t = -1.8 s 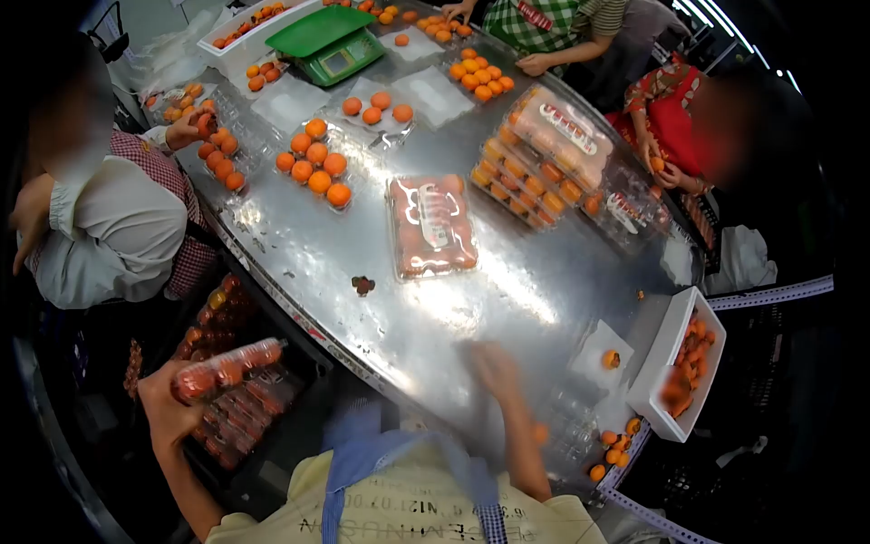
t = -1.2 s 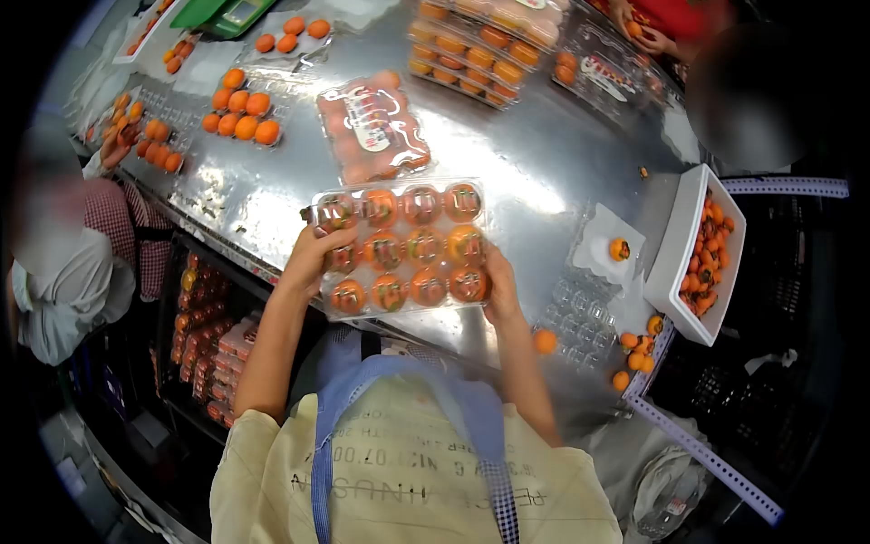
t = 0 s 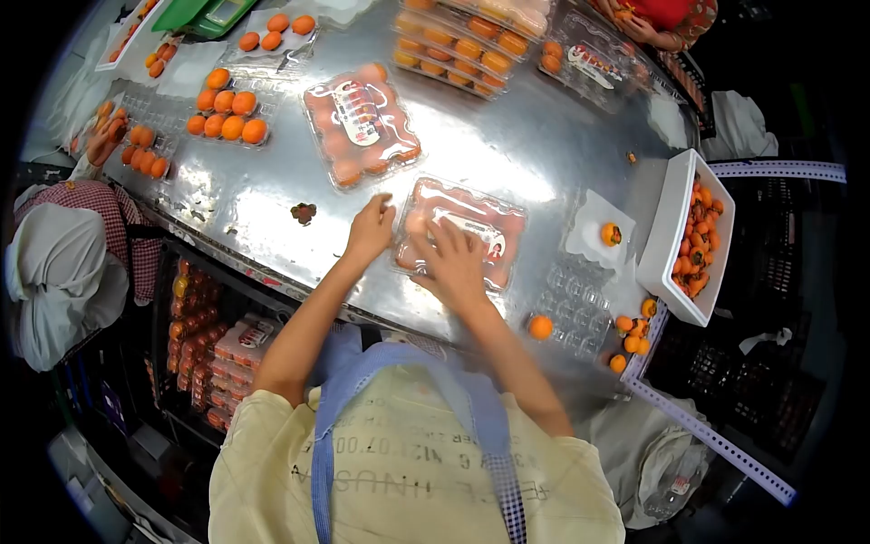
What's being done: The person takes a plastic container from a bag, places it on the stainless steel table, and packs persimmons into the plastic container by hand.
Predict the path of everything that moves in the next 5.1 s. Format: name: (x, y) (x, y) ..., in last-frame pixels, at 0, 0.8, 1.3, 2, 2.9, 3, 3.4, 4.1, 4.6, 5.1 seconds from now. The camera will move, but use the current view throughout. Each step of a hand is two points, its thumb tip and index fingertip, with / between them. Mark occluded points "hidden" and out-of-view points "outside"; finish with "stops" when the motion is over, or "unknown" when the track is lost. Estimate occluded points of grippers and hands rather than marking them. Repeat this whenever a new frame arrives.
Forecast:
left hand: (389, 206)/(390, 198) (403, 264)/(401, 261) (412, 265)/(416, 262) (413, 263)/(411, 259) (446, 277)/(443, 282) (445, 280)/(442, 283) (439, 278)/(439, 280) (454, 283)/(453, 286) (455, 282)/(452, 284) (440, 274)/(431, 271)
right hand: (418, 281)/(418, 236) (424, 257)/(416, 229) (411, 257)/(405, 228) (408, 266)/(396, 236) (454, 274)/(452, 246) (452, 273)/(451, 244) (453, 286)/(449, 255) (475, 290)/(479, 260) (522, 256)/(516, 241) (530, 258)/(516, 240)

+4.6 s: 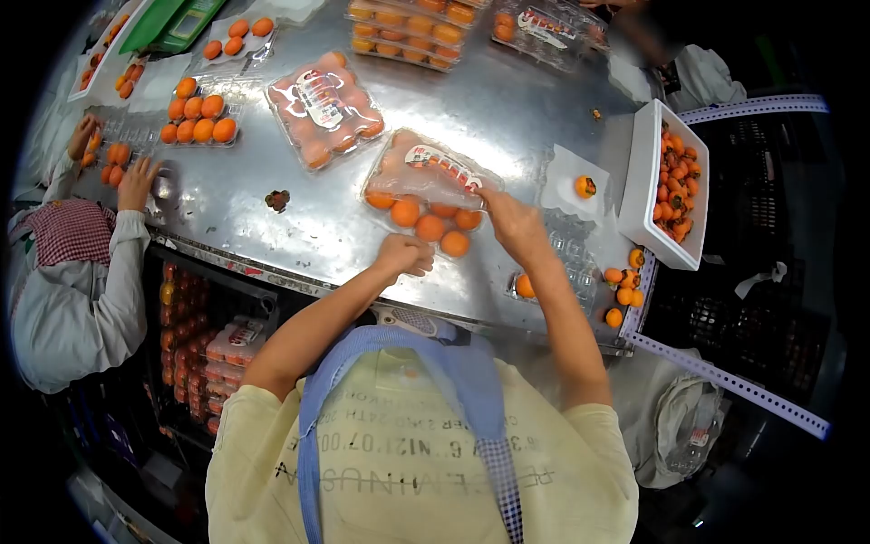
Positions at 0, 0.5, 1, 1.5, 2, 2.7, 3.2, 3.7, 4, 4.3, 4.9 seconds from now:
thin white foam sheet: (430, 181) (429, 180) (422, 183) (418, 178) (423, 175) (426, 216) (429, 210) (450, 137) stops
orange persimmon: (405, 212) (408, 213) hidden hidden hidden hidden (410, 257) stops
orange persimmon: (430, 228) (435, 225) hidden hidden hidden hidden (439, 264) stops
small orange persimmon: (455, 243) (457, 239) hidden hidden hidden hidden (467, 271) stops
left hand: (433, 248)/(431, 252) (416, 237)/(408, 240) (369, 214)/(365, 209) (366, 213)/(365, 214) (367, 217)/(362, 218) (399, 168)/(411, 144) (398, 154)/(412, 138) (421, 143)/(436, 124) (425, 159)/(436, 142) stops
right hand: (493, 204)/(483, 189) (502, 207)/(484, 189) (386, 234)/(374, 198) (363, 207)/(352, 197) (407, 139)/(387, 118) (431, 94)/(432, 64) (452, 192)/(457, 180) (467, 125)/(474, 116) (482, 147)/(491, 128) (457, 215)/(463, 190) (460, 213)/(464, 194)

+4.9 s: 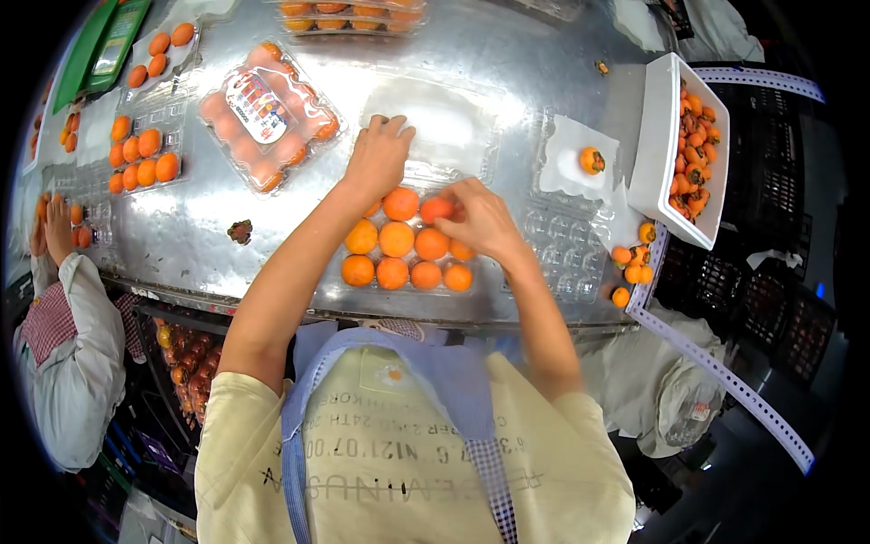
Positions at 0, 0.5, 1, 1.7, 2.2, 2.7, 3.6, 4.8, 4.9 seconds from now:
reddish persimmon: (436, 209) (436, 209) (424, 136) (559, 122) hidden hidden hidden hidden hidden
orange persimmon: (470, 212) (470, 212) (470, 212) (470, 212) (470, 212) (473, 213) (452, 140) stops
yellow-orange persimmon: (396, 239) (396, 239) (396, 239) (396, 239) (396, 239) (396, 239) (394, 239) (409, 148) (409, 148)
left hand: (396, 156)/(409, 130) (395, 156)/(409, 131) (398, 159)/(406, 137) (395, 156)/(410, 131) (401, 157)/(416, 127) (402, 156)/(415, 128) (326, 234)/(327, 216) (322, 228)/(325, 214) (327, 220)/(333, 206)
right hand: (442, 224)/(446, 198) (448, 224)/(438, 197) (413, 150)/(418, 115) (575, 119)/(558, 112) (494, 199)/(503, 177) (470, 224)/(485, 199) (394, 259)/(398, 225) (445, 154)/(459, 125) (447, 157)/(460, 126)

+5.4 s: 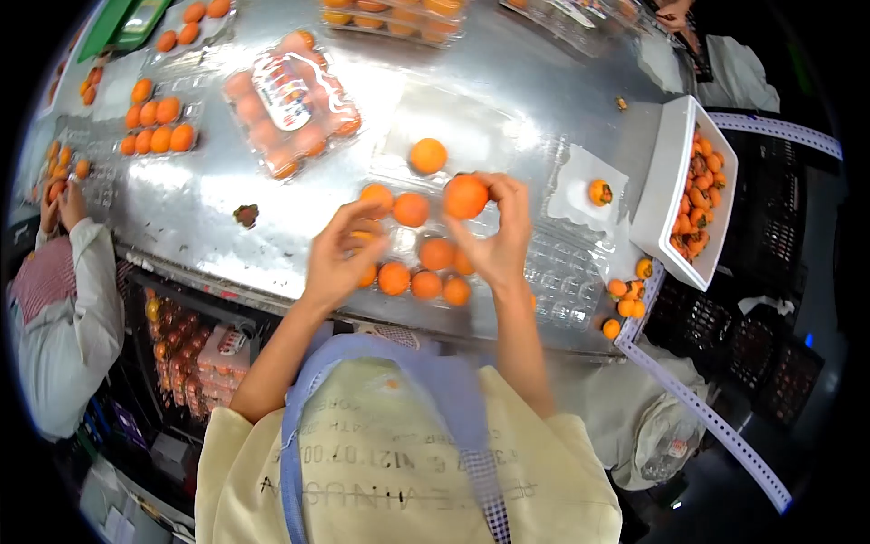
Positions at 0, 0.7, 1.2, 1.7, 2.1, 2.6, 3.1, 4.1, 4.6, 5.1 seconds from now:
orange persimmon: (465, 196) (391, 293) hidden hidden hidden hidden hidden hidden hidden hidden
orange persimmon: (436, 254) (436, 254) (436, 254) (434, 255) (400, 314) (397, 306) (399, 321) (562, 266) (681, 229) hidden
orange persimmon: (464, 261) (464, 261) (464, 261) (464, 261) (464, 261) (469, 263) (431, 301) (569, 245) (695, 247) hidden
left hand: (379, 237)/(381, 204) (381, 288)/(387, 257) (365, 276)/(365, 262) (359, 283)/(360, 269) (401, 285)/(422, 296) (410, 279)/(422, 282) (410, 292)/(436, 296) (402, 263)/(424, 255) (406, 269)/(416, 261) (392, 265)/(395, 253)
right hand: (450, 215)/(478, 177) (393, 312)/(401, 266) (632, 230)/(635, 211) (438, 274)/(437, 248) (418, 318)/(425, 279) (466, 279)/(480, 253) (424, 318)/(436, 282) (582, 258)/(578, 235) (697, 238)/(698, 235) (721, 197)/(727, 192)

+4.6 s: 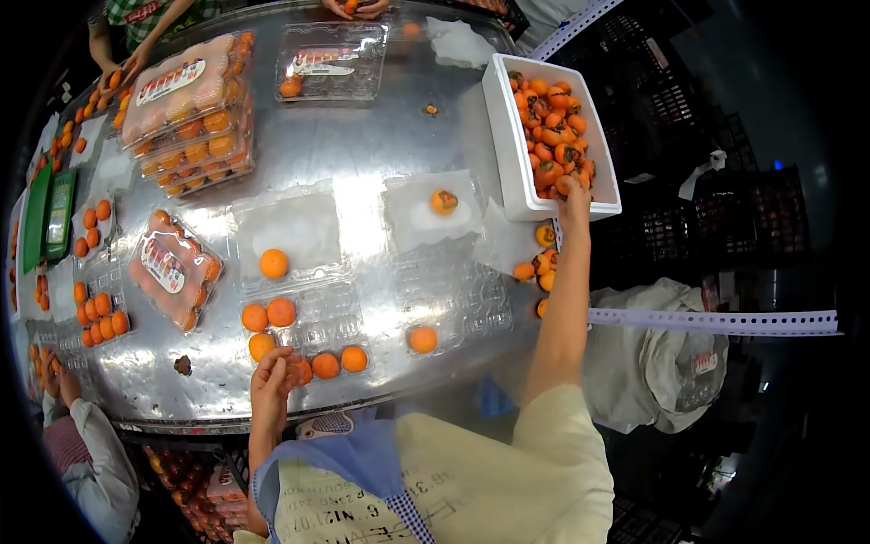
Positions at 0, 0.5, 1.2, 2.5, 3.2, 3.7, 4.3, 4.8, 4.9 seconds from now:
orange persimmon: (298, 370) (298, 370) (298, 370) (283, 367) (318, 359) (551, 201) hidden hidden hidden
orange persimmon: (325, 364) (325, 364) (324, 365) (326, 357) (344, 357) (538, 225) hidden hidden hidden
left hand: (279, 360)/(289, 350) (267, 361)/(273, 351) (276, 391)/(257, 368) (259, 372)/(279, 356) (296, 353)/(312, 363) (276, 371)/(286, 368) (266, 373)/(270, 370) (257, 381)/(262, 377) (253, 381)/(258, 377)
right hand: (563, 173)/(569, 169) (557, 118)/(566, 109) (326, 379)/(313, 359) (327, 358)/(309, 347) (316, 382)/(310, 347) (560, 203)/(543, 206) (619, 171)/(613, 175) (356, 376)/(351, 350) (357, 375)/(349, 353)

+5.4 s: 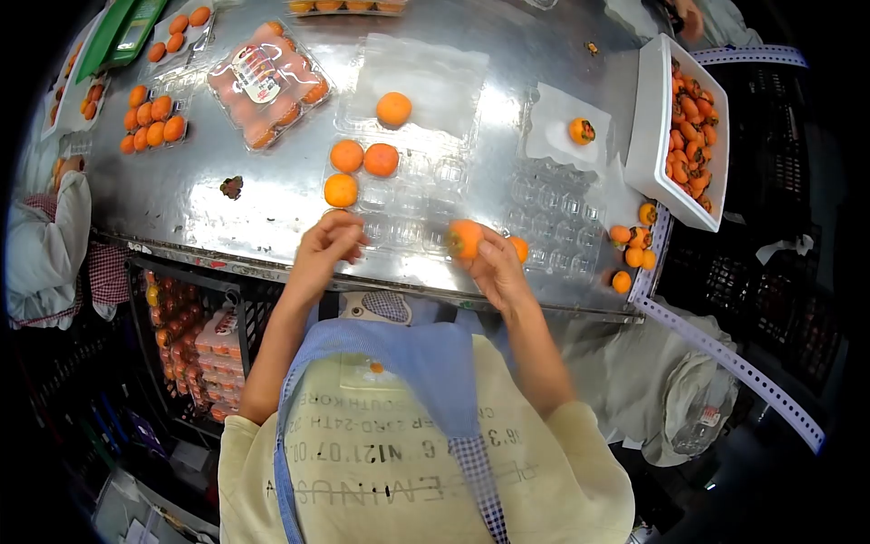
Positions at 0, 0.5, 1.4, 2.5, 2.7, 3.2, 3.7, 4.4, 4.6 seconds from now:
small orange persimmon: (465, 239) (445, 250) (435, 245) (432, 237) (449, 240) (546, 260) (543, 255) (535, 253) (535, 253)
left hand: (356, 230)/(362, 224) (429, 247)/(439, 239) (430, 277)/(429, 221) (421, 261)/(417, 233) (433, 263)/(435, 234) (417, 254)/(422, 244) (412, 252)/(416, 244) (324, 216)/(327, 207) (320, 217)/(322, 209)
right hand: (472, 244)/(456, 221) (440, 275)/(450, 228) (434, 262)/(430, 231) (445, 251)/(435, 218) (453, 254)/(450, 219) (537, 267)/(557, 252) (535, 262)/(552, 250) (403, 189)/(416, 157) (378, 176)/(383, 144)

